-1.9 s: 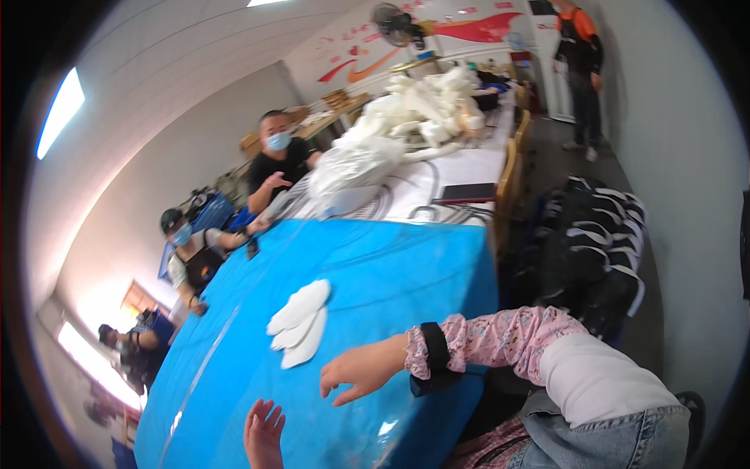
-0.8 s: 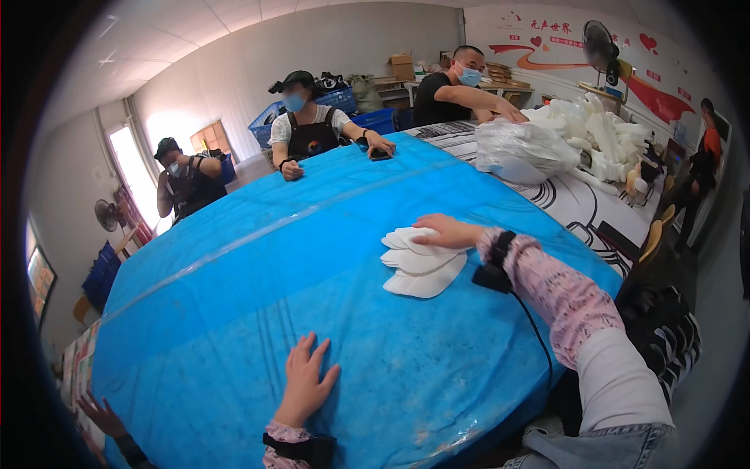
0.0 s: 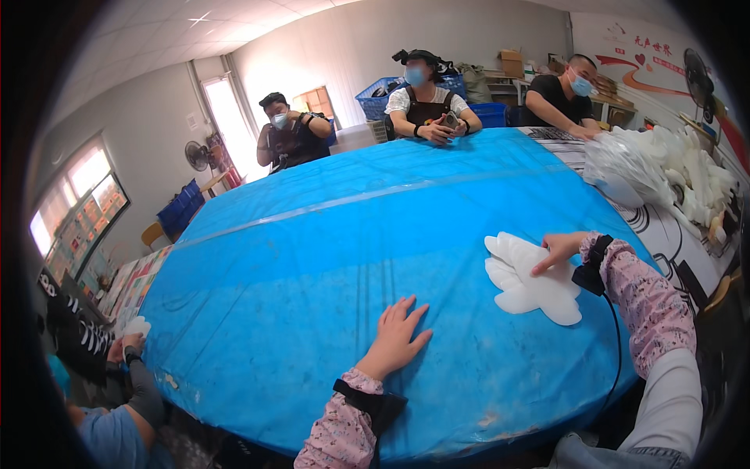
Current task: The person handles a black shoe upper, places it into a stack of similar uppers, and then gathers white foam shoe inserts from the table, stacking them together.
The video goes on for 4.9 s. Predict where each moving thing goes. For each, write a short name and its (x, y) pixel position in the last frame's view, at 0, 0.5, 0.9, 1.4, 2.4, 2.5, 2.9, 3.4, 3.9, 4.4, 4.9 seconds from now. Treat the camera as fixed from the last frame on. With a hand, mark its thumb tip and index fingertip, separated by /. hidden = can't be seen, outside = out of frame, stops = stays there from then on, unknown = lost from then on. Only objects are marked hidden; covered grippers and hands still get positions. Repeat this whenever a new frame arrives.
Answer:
stack of white foam inserts: (530, 278) (521, 266) (520, 292) (525, 300) (406, 304) (405, 300) (407, 299) (384, 290) (374, 305) (362, 304) (368, 300)
single white foam insert: hidden hidden hidden hidden (531, 320) (531, 320) (548, 297) (403, 320) hidden hidden hidden
bunch of white foam inserts: hidden hidden hidden hidden hidden hidden (183, 332) (183, 332) (183, 332) (264, 329) (260, 339)
left hand: (428, 334)/(424, 307) (382, 298)/(391, 273) (407, 301)/(411, 279) (448, 315)/(443, 288) (409, 294)/(424, 283) (405, 290)/(421, 281) (424, 293)/(431, 288) (402, 285)/(401, 269) (393, 338)/(385, 308) (242, 319)/(227, 296) (262, 341)/(242, 299)
right hand: (534, 274)/(542, 253) (534, 271)/(538, 240) (535, 296)/(528, 268) (534, 314)/(530, 284) (484, 318)/(493, 269) (513, 330)/(523, 289) (524, 280)/(526, 276) (408, 265)/(405, 254) (389, 329)/(383, 301) (369, 328)/(373, 303) (379, 324)/(383, 297)

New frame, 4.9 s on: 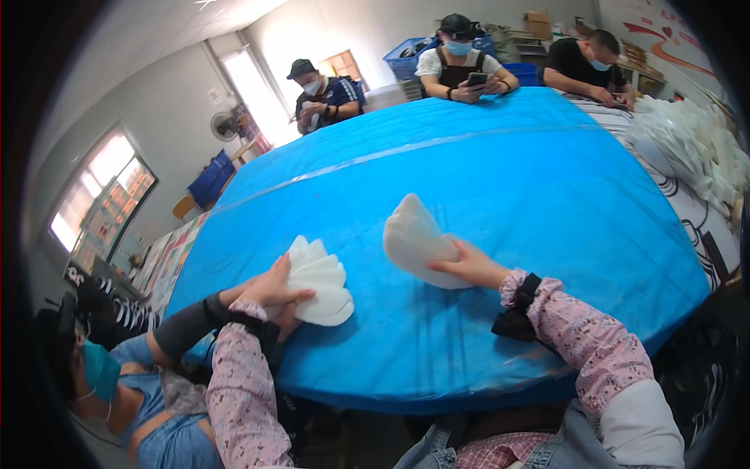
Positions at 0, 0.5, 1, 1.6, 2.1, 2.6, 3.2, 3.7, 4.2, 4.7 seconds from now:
stack of white foam inserts: (420, 244) (425, 242) (439, 249) (429, 253) (501, 237) (503, 241) (510, 256) (519, 264) (547, 247) (650, 254)
bunch of white foam inserts: (316, 284) (314, 287) (295, 314) (326, 282) (549, 237) (557, 244) (571, 259) (590, 256) hidden hidden
left hand: (310, 293)/(287, 255) (323, 309)/(293, 263) (336, 313)/(317, 286) (340, 291)/(325, 267) (475, 213)/(471, 216) (511, 219)/(473, 218) (505, 234)/(496, 239) (502, 235)/(508, 242) (535, 217)/(539, 234) (657, 210)/(646, 218)
right hand: (429, 268)/(430, 243) (433, 266)/(435, 243) (441, 261)/(442, 244) (432, 277)/(437, 255) (498, 237)/(497, 224) (506, 248)/(517, 237) (518, 244)/(508, 250) (534, 254)/(517, 246) (562, 235)/(533, 225) (669, 240)/(648, 231)

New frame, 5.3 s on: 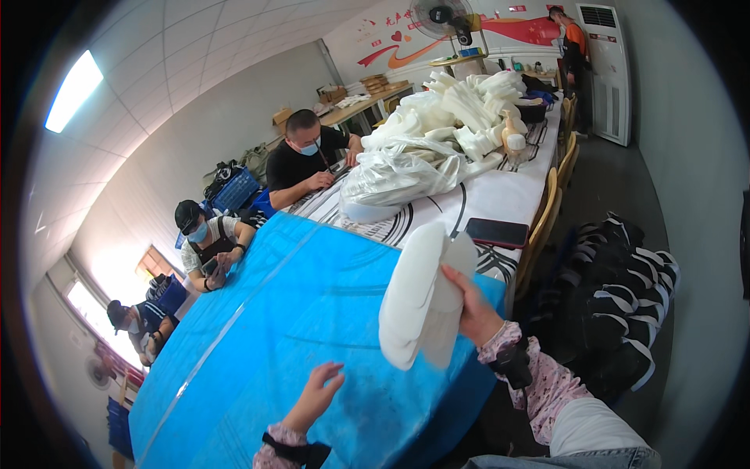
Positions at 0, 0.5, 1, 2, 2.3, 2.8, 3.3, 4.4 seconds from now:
stack of white foam inserts: (425, 295) (411, 226) (398, 257) (400, 281) (390, 286) (376, 322) (368, 334) (380, 330)
left hand: (342, 377)/(343, 366) (325, 397)/(335, 400) (355, 305)/(343, 277) (361, 253)/(376, 261) (367, 256)/(380, 266) (364, 306)/(366, 302) (347, 321)/(347, 321) (354, 320)/(353, 318)
right hand: (449, 265)/(430, 265) (435, 206)/(421, 203) (406, 241)/(402, 237) (395, 272)/(391, 270) (384, 283)/(385, 274) (366, 315)/(381, 294) (376, 180)/(365, 200) (381, 173)/(386, 203)

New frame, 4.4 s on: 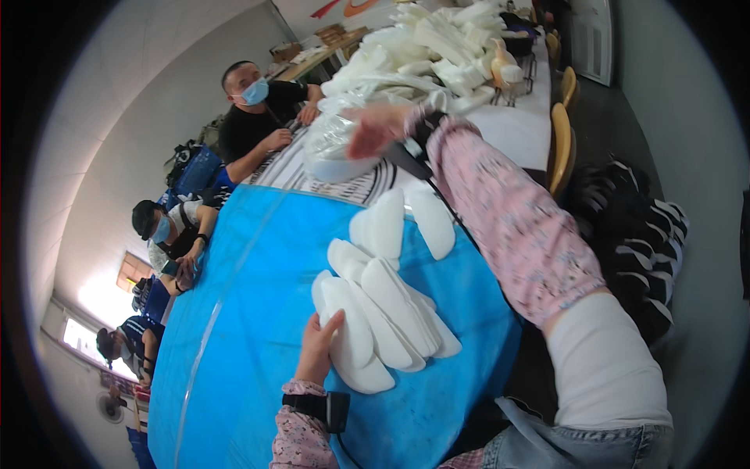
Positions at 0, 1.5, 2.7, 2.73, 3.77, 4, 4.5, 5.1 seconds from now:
stack of white foam inserts: (373, 319) (327, 365) (330, 375) (335, 371) (331, 365) (316, 363) (332, 333) (343, 87)
left hand: (340, 314)/(338, 309) (297, 347)/(305, 336) (305, 344)/(311, 330) (307, 342)/(314, 327) (307, 345)/(310, 331) (299, 345)/(305, 329) (275, 308)/(292, 293) (321, 347)/(325, 332)
right hand: (344, 123)/(355, 161) (340, 337)/(340, 321) (369, 217)/(381, 197) (383, 200)/(393, 184) (324, 266)/(344, 262) (306, 332)/(308, 332) (338, 296)/(334, 305) (350, 65)/(353, 75)

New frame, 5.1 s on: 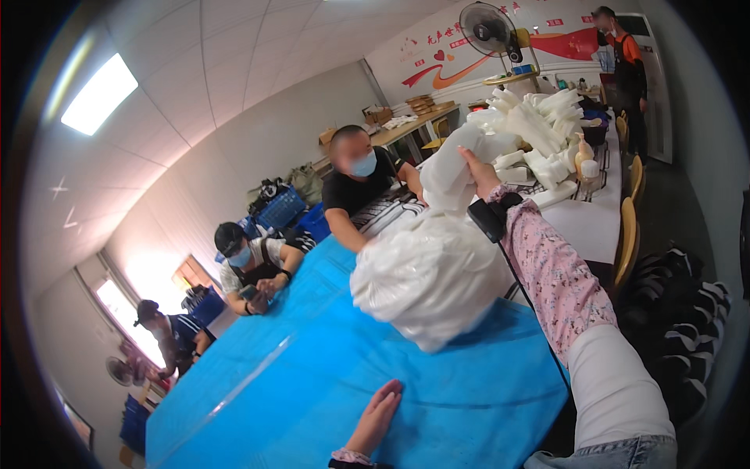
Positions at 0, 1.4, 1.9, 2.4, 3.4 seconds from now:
stack of white foam inserts: (451, 170) (400, 295) (375, 292) (396, 279) hidden
plastic bag of foam inserts: (430, 279) (422, 331) (410, 332) (422, 322) (412, 317)
left hand: (389, 397)/(394, 385) (324, 268)/(339, 268) (329, 273)/(337, 273) (384, 302)/(371, 285) (246, 452)/(223, 433)
right hand: (456, 149)/(455, 158) (394, 267)/(391, 284) (377, 272)/(384, 273) (450, 262)/(445, 257) (494, 280)/(503, 273)

